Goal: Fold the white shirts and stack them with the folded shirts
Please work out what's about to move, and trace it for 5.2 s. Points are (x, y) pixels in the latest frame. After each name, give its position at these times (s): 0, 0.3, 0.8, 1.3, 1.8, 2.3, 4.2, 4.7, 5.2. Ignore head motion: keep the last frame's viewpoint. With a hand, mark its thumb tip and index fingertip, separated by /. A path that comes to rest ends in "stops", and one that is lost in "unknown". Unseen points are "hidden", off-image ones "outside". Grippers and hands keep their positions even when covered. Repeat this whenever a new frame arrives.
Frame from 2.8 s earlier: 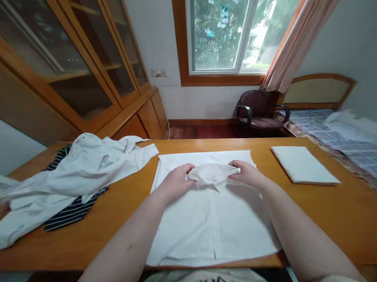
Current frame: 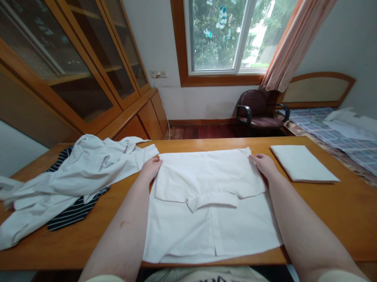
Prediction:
left hand: (163, 162)/(161, 160) (163, 161)/(162, 161) (162, 161)/(160, 156) (162, 160)/(161, 153) (163, 162)/(159, 154) (162, 162)/(164, 156) (163, 177)/(156, 178) (183, 165)/(179, 155) (188, 162)/(183, 153)
right hand: (249, 157)/(251, 159) (250, 155)/(250, 158) (247, 156)/(249, 158) (249, 156)/(251, 161) (249, 157)/(252, 164) (249, 158)/(252, 165) (252, 171)/(262, 174) (228, 162)/(231, 153) (226, 158)/(231, 147)

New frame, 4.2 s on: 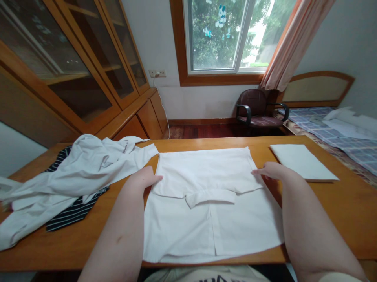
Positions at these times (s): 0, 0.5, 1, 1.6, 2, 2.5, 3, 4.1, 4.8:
white collared shirt: (210, 200) (210, 200) (209, 201) (209, 198) (209, 194) (209, 185) (209, 180) (208, 177) (209, 176)
left hand: (163, 177)/(155, 177) (182, 164)/(178, 155) (188, 161)/(182, 153) (181, 157)/(177, 149) (181, 156)/(177, 148) (183, 151)/(178, 144) (184, 148)/(180, 141) (183, 145)/(185, 142) (205, 216)/(204, 208)
right hand: (252, 170)/(261, 173) (228, 162)/(230, 152) (225, 157)/(231, 146) (226, 154)/(231, 146) (227, 152)/(232, 145) (227, 147)/(231, 141) unknown

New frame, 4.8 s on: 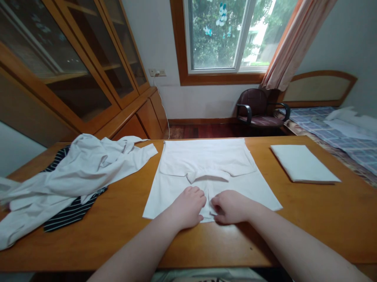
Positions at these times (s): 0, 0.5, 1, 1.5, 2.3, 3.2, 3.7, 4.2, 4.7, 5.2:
left hand: (204, 218)/(203, 209) (209, 217)/(207, 212) (214, 221)/(212, 223) (206, 201)/(212, 200) (198, 192)/(204, 184) (191, 183)/(194, 181) (191, 181)/(193, 181) (205, 198)/(207, 179) (203, 201)/(196, 180) (189, 176)/(190, 170)
right hand: (219, 219)/(220, 213) (224, 208)/(228, 207) (224, 211)/(223, 209) (219, 214)/(218, 214) (223, 178)/(218, 177) (228, 177)/(227, 177) (224, 176)/(226, 181) (214, 199)/(209, 178) (223, 194)/(222, 179) (232, 164)/(232, 166)

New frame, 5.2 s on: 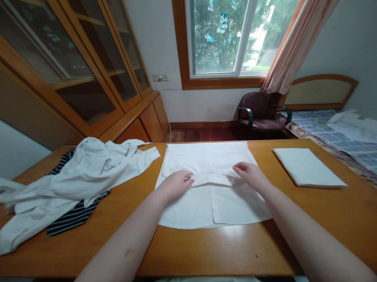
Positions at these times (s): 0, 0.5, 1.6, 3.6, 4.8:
white collared shirt: (211, 182) (211, 182) (214, 164) (214, 176) (215, 182)
left hand: (192, 179)/(192, 174) (171, 150)/(166, 147) (165, 144)/(164, 144) (167, 168)/(168, 170) (165, 189)/(164, 189)
right hand: (235, 168)/(234, 169) (247, 147)/(249, 145) (259, 137)/(259, 138) (263, 165)/(263, 170) (265, 177)/(266, 179)

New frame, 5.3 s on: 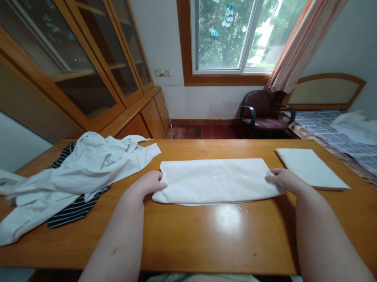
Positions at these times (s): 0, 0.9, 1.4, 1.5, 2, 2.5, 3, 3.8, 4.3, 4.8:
left hand: (164, 187)/(163, 186) (167, 172)/(163, 177) (164, 169)/(162, 172) (164, 166)/(163, 170) (168, 164)/(166, 155) (165, 164)/(165, 158) (207, 177)/(207, 164) (186, 165)/(179, 155) (228, 170)/(226, 157) (181, 167)/(179, 156)
right hand: (266, 179)/(267, 180) (263, 177)/(270, 184) (265, 180)/(271, 186) (265, 178)/(271, 185) (257, 163)/(260, 155) (243, 172)/(244, 161) (215, 174)/(212, 162) (233, 165)/(238, 156) (236, 162)/(243, 154) (237, 161)/(243, 154)

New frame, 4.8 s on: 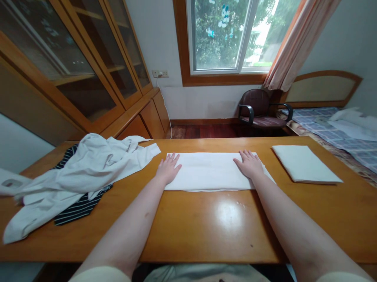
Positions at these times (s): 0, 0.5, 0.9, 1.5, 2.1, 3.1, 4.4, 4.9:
right hand: (235, 159)/(240, 152) (208, 171)/(209, 162) (217, 179)/(219, 166) (246, 169)/(250, 161) (250, 168)/(255, 162) (262, 167)/(267, 172) (262, 169)/(265, 173) (262, 171)/(266, 174)

